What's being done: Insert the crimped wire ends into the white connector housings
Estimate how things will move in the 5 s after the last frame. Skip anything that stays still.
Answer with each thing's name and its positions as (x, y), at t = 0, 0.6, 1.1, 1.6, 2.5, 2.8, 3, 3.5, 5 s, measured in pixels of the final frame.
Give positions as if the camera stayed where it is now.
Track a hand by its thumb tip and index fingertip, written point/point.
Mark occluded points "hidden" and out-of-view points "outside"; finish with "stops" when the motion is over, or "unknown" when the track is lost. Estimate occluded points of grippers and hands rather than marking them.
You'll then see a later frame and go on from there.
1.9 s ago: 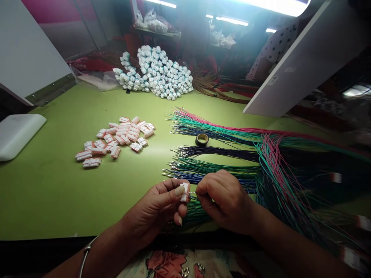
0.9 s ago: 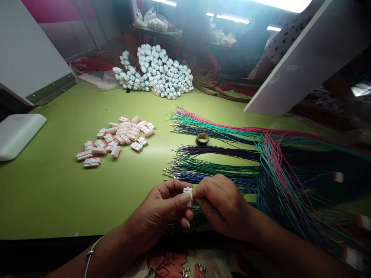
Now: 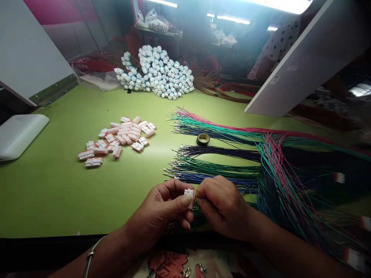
white and orange connector housing: (189, 198) (190, 185) (186, 160) (183, 162) (188, 165) (188, 167) (188, 167) stops
black crimped wire: (196, 198) (202, 183) hidden hidden hidden hidden hidden hidden hidden
dark blue crimped wire: hidden hidden hidden (217, 133) (201, 160) (198, 161) (197, 162) (197, 163) (196, 166)
left hand: (194, 195)/(194, 194) (196, 182)/(195, 179) (192, 159)/(188, 154) (188, 159)/(187, 157) (189, 164)/(192, 159) (190, 166)/(192, 162) (190, 166)/(192, 162) (192, 166)/(193, 163) (194, 167)/(193, 166)
right hand: (199, 200)/(201, 207) (206, 184)/(207, 190) (220, 135)/(220, 137) (218, 132)/(217, 134) (205, 161)/(206, 167) (200, 162)/(201, 168) (200, 162)/(202, 168) (198, 162)/(206, 172) (197, 167)/(201, 175)

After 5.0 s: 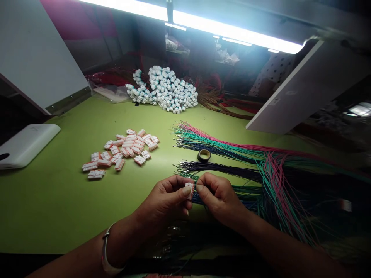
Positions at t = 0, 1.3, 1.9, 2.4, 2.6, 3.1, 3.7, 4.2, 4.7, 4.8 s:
white and orange connector housing: (190, 191) (185, 183) (185, 184) (186, 184) (186, 186) (186, 186) (188, 187) (187, 187) (189, 189) (190, 190)
teal crimped wire: hidden hidden (224, 138) (197, 165) (199, 174) (202, 179) (201, 181) stops
left hand: (194, 189)/(193, 186) (188, 181)/(189, 178) (188, 182)/(189, 178) (189, 183)/(190, 179) (189, 184)/(191, 180) (189, 184)/(191, 180) (190, 186)/(191, 181) (191, 186)/(192, 181) (193, 188)/(193, 184) (194, 190)/(193, 185)
right hand: (198, 187)/(201, 196) (215, 149)/(217, 146) (224, 137)/(225, 142) (204, 167)/(197, 167) (202, 177)/(193, 175) (203, 181)/(204, 185) (202, 184)/(204, 188) (201, 184)/(206, 188) stops

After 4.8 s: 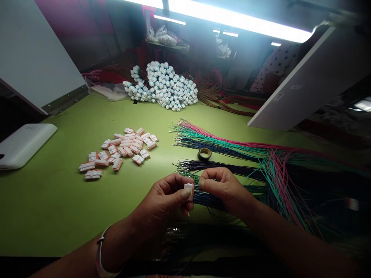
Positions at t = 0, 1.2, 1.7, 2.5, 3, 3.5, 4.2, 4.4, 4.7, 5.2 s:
white and orange connector housing: (189, 192) (188, 194) (184, 184) (184, 185) (184, 186) (185, 186) stops
pink crimped wire: hidden hidden hidden (223, 133) (230, 121) (196, 160) (198, 181) (198, 181) (198, 180) (195, 178)
left hand: (193, 191)/(193, 186) (193, 191)/(193, 188) (187, 182)/(189, 178) (188, 181)/(189, 179) (188, 181)/(188, 179) (188, 184)/(190, 180) (189, 187)/(190, 182) stops
right hand: (198, 186)/(205, 190) (198, 187)/(202, 195) (201, 163)/(201, 168) (223, 133)/(223, 134) (231, 119)/(228, 126) (201, 160)/(199, 165) (201, 182)/(202, 188) (202, 182)/(204, 188) (199, 182)/(203, 188) (197, 180)/(200, 186)

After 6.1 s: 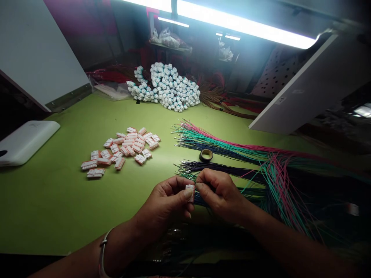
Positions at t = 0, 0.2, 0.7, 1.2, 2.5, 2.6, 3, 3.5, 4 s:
white and orange connector housing: (190, 193) (189, 190) (209, 187) outside hidden hidden hidden hidden hidden
white and orange connector housing: (96, 173) (96, 173) (96, 173) (96, 173) (96, 173) (96, 173) (96, 173) (96, 173) (124, 195)
pink crimped wire: (196, 183) (196, 182) (224, 184) outside hidden hidden hidden hidden hidden
green crimped wire: hidden hidden hidden hidden hidden hidden (204, 275) (190, 254) (187, 258)
left hand: (194, 189)/(193, 186) (193, 187)/(192, 183) (194, 189)/(195, 183) (199, 196)/(197, 186) (164, 201)/(167, 188) (151, 196)/(153, 185) (111, 164)/(112, 152) (116, 181)/(120, 164) (122, 205)/(130, 194)
right hand: (199, 185)/(201, 192) (198, 183)/(202, 190) (229, 201)/(222, 196) outside (254, 245)/(253, 253) (249, 254)/(247, 257) (213, 274)/outside (196, 259)/(196, 273) (192, 260)/(194, 274)

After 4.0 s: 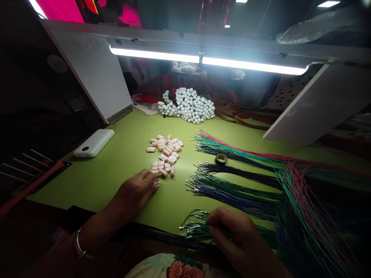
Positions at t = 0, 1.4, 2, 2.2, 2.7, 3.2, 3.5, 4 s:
white and orange connector housing: (157, 183) (201, 216) (200, 218) (201, 219) stops
left hand: (160, 185)/(164, 179) (203, 212)/(207, 207) (203, 215)/(204, 209) (204, 216)/(204, 211) (206, 219)/(205, 215) (207, 218)/(206, 215) (208, 220)/(204, 217) (207, 216)/(203, 214)
right hand: (212, 226)/(213, 236) (216, 227)/(217, 236) (218, 229)/(217, 240) (217, 230)/(217, 242) (216, 232)/(217, 246) (213, 229)/(214, 239) (213, 232)/(212, 243) (213, 230)/(211, 241)

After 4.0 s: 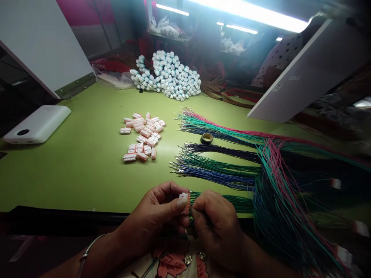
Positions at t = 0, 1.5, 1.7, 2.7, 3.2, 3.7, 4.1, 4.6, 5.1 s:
white and orange connector housing: (184, 203) (183, 199) (184, 199) (184, 199) (186, 202) (186, 201) (187, 200) (186, 187) (185, 188)
green crimped wire: (192, 209) (195, 217) (195, 219) hidden hidden hidden hidden hidden hidden
blue crimped wire: hidden (222, 177) (214, 182) (194, 204) (193, 206) (192, 204) (194, 202) (207, 189) (206, 190)
left hand: (190, 199)/(186, 197) (186, 197)/(185, 193) (186, 195)/(187, 191) (187, 196)/(188, 193) (191, 200)/(188, 198) (193, 199)/(189, 197) (192, 198)/(191, 195) (190, 185)/(189, 181) (190, 186)/(188, 183)
right hand: (196, 212)/(194, 222) (225, 179)/(223, 180) (218, 186)/(216, 188) (200, 206)/(201, 214) (198, 207)/(197, 215) (197, 206)/(196, 215) (198, 204)/(199, 212) (218, 168)/(217, 169) (221, 164)/(220, 168)

